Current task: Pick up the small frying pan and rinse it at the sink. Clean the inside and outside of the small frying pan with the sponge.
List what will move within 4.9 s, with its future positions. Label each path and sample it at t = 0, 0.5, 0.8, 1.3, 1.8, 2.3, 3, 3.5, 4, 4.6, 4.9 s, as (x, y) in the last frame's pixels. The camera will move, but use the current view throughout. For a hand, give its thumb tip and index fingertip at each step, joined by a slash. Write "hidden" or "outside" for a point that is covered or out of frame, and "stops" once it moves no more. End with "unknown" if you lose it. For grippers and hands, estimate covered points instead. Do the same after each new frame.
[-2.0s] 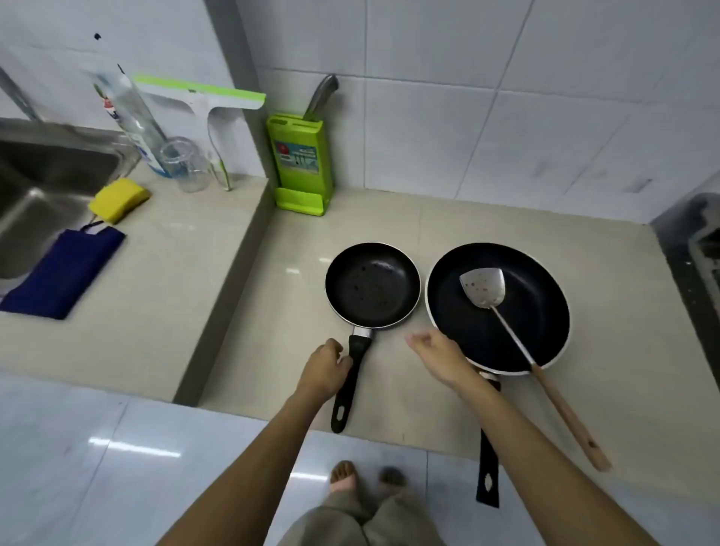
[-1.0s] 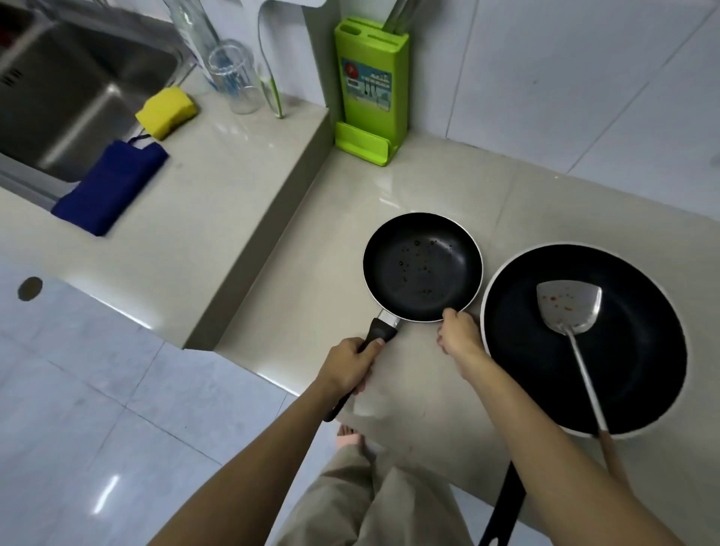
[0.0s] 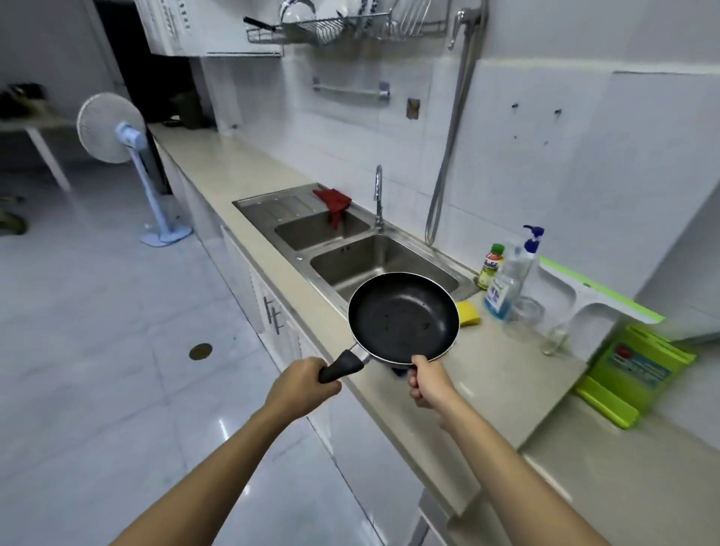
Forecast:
small black frying pan: (403, 319) (343, 279) (341, 250) (350, 231) (357, 209) (365, 207) (368, 218) (368, 221) (385, 244) (385, 238) (373, 231)
yellow sponge: (467, 313) (467, 313) (467, 313) (467, 313) (467, 313) (467, 313) (467, 313) (467, 313) (464, 310) (387, 250) (381, 245)
left hand: (335, 385)/(320, 388) (289, 330)/(280, 330) (295, 295)/(291, 291) (312, 253)/(304, 251) (324, 231)/(317, 230) (332, 234)/(326, 230) (333, 242)/(326, 239) (331, 243)/(324, 240) (343, 260)/(336, 256) (345, 256)/(336, 249) (335, 250)/(327, 245)
right hand: (414, 362)/(415, 374) (356, 310)/(353, 317) (352, 281)/(349, 286) (355, 255)/(349, 258) (389, 221)/(384, 233) (382, 202)/(387, 208) (369, 209)/(375, 214) (381, 205)/(386, 214) (441, 302)/(460, 307) (381, 250)/(393, 246) (375, 254)/(382, 239)

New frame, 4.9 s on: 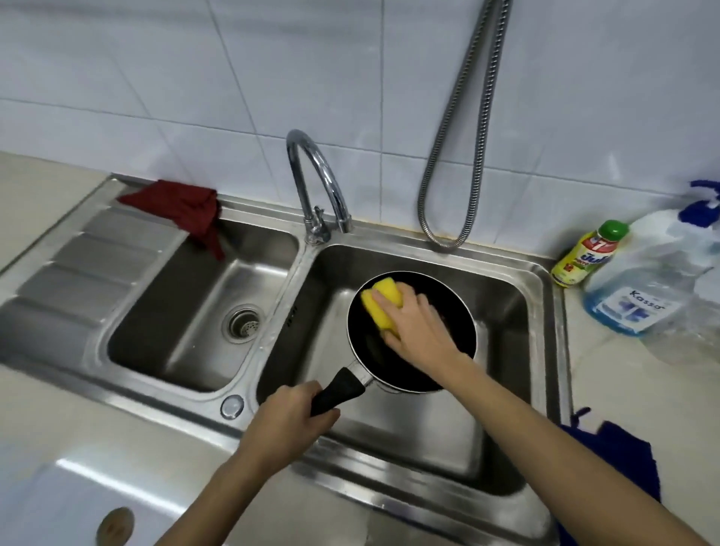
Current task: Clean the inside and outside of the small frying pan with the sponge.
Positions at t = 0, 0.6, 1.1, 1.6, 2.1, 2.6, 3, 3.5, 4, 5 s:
small black frying pan: (411, 332) (362, 331) (360, 334) (347, 350) (344, 345) (351, 339) (330, 349) (325, 343) (358, 353) (359, 361)
yellow sponge: (381, 302) (382, 315) (385, 324) (373, 339) (367, 350) (379, 340) (372, 329) (366, 330) (363, 329) (359, 330)
left hand: (335, 408)/(316, 417) (319, 406)/(306, 416) (313, 404)/(295, 414) (299, 419)/(286, 426) (294, 411)/(278, 415) (294, 400)/(278, 401) (265, 385)/(252, 381) (261, 390)/(242, 388) (290, 388)/(271, 383) (292, 399)/(274, 389)
right hand: (390, 334)/(380, 291) (381, 343)/(382, 315) (387, 349)/(387, 319) (376, 365)/(374, 341) (369, 367)/(368, 341) (370, 365)/(377, 337) (359, 357)/(373, 324) (358, 356)/(367, 321) (363, 358)/(368, 320) (353, 354)/(361, 323)

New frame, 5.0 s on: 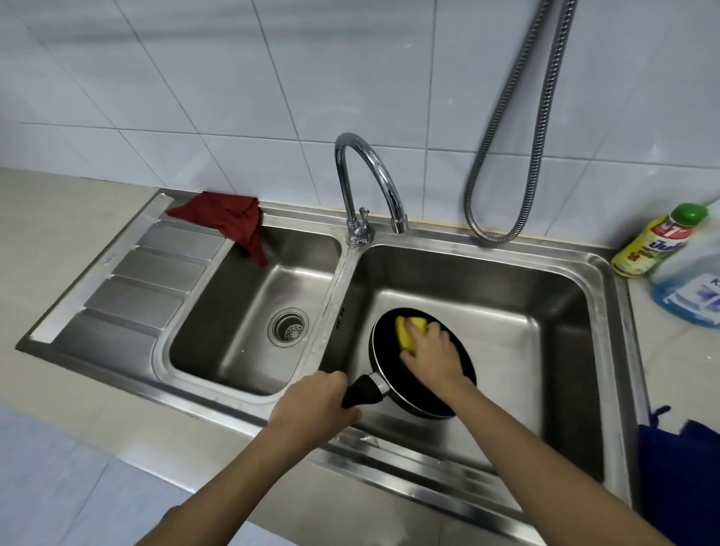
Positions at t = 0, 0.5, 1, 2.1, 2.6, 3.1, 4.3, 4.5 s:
small black frying pan: (419, 362) (406, 352) (403, 337) (422, 350) (400, 353) (398, 339) (405, 346) (407, 335)
yellow sponge: (409, 331) (407, 323) (463, 328) (430, 284) (393, 324) (401, 353) (449, 303) (442, 346)
left hand: (355, 402)/(336, 392) (346, 382)/(333, 371) (361, 384)/(355, 392) (370, 387)/(362, 408) (359, 392)/(349, 408) (360, 381)/(352, 397) (354, 398)/(340, 415) (361, 389)/(350, 404)
right hand: (406, 355)/(411, 324) (407, 347)/(412, 319) (458, 335)/(465, 310) (437, 296)/(444, 277) (397, 338)/(405, 305) (396, 373)/(408, 333) (447, 295)/(447, 305) (435, 341)/(445, 332)

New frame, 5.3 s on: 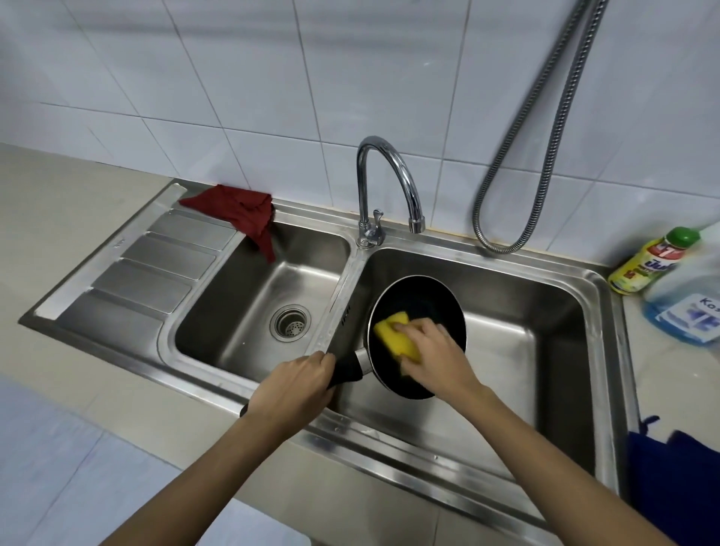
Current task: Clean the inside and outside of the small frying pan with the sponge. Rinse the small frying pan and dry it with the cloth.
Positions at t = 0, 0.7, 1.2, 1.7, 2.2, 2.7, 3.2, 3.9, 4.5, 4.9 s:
small black frying pan: (416, 335) (468, 339) (523, 350) (547, 374) (467, 295) (405, 288) (409, 289) (417, 293) (417, 303) (396, 309)
yellow sponge: (395, 335) (481, 317) (536, 332) (553, 349) (654, 369) (663, 385) stops
left hand: (338, 374)/(331, 368) (393, 383)/(381, 371) (440, 377)/(422, 371) (454, 384)/(438, 376) (411, 352)/(391, 363) (361, 355)/(343, 366) (364, 353)/(344, 365) (380, 361)/(360, 372) (365, 371)/(357, 368) (360, 367)/(352, 388)
right hand: (404, 360)/(397, 324) (489, 352)/(489, 320) (540, 363)/(546, 328) (553, 376)/(557, 342) (638, 381)/(669, 369) (441, 251)/(438, 242) (381, 230)/(372, 232) (461, 303)/(463, 301) (455, 299)/(458, 290) (419, 283)/(431, 277)

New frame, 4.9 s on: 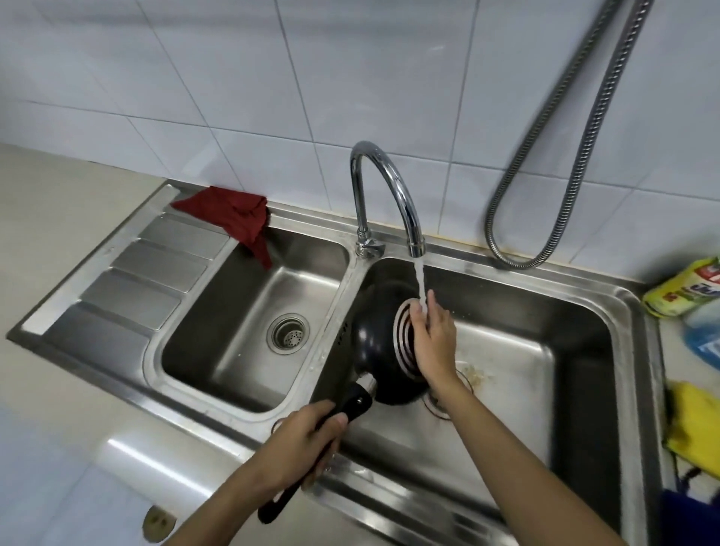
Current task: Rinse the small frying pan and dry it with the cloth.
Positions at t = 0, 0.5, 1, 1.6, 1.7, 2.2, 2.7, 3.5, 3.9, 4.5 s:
small black frying pan: (391, 343) (453, 366) (433, 347) (429, 355) (424, 340) (385, 337) (389, 328) (425, 353) (530, 412) (574, 437)
dark blue cloth: (691, 522) (691, 522) (691, 522) (691, 522) (691, 522) (691, 522) (691, 522) (691, 522) outside (714, 466)
chrome faucet handle: (376, 245) (376, 245) (376, 245) (376, 245) (376, 245) (376, 245) (367, 241) (376, 230) stops
left hand: (348, 412)/(339, 438) (408, 417)/(401, 433) (387, 408)/(378, 414) (391, 428)/(377, 434) (382, 420)/(373, 422) (336, 414)/(332, 397) (327, 396)/(330, 375) (354, 419)/(346, 426) (432, 459)/(422, 462) (453, 487)/(443, 480)
right hand: (421, 306)/(436, 296) (440, 297)/(454, 280) (418, 336)/(455, 327) (450, 389)/(463, 365) (448, 394)/(467, 365) (452, 314)/(450, 307) (356, 251)/(356, 246) (544, 383)/(541, 376) outside outside

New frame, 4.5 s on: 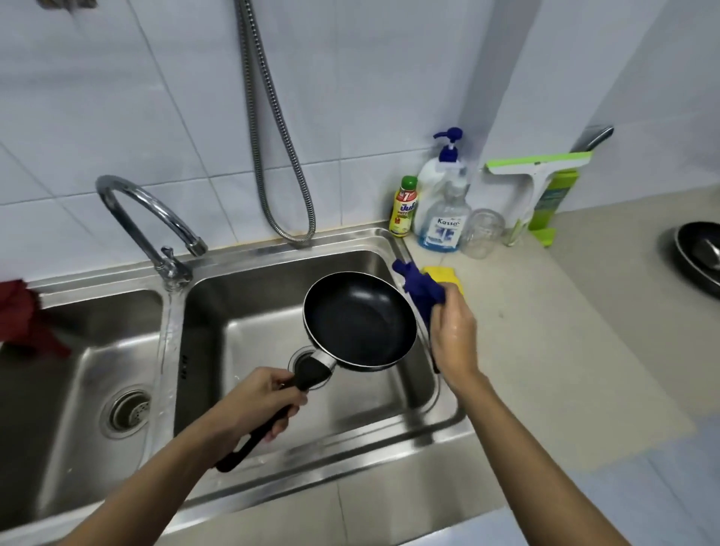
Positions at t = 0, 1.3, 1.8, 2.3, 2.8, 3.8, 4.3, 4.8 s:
small black frying pan: (360, 320) (247, 302) (258, 307) (253, 315) (241, 318) (245, 325) (222, 320) (221, 321)
dark blue cloth: (422, 290) (288, 280) (247, 307) (305, 357) (229, 335) (232, 307) (255, 352) (271, 298)
left hand: (303, 402)/(299, 406) (231, 395)/(224, 403) (210, 398)/(201, 398) (232, 408)/(223, 402) (225, 428)/(217, 415) (212, 436)/(215, 418) (205, 427)/(209, 409) (200, 427)/(202, 412)
right hand: (444, 308)/(437, 291) (283, 310)/(275, 287) (233, 302)/(224, 301) (280, 342)/(282, 340) (203, 345)/(202, 324) (214, 317)/(222, 314) (233, 354)/(230, 354) (266, 331)/(264, 312)

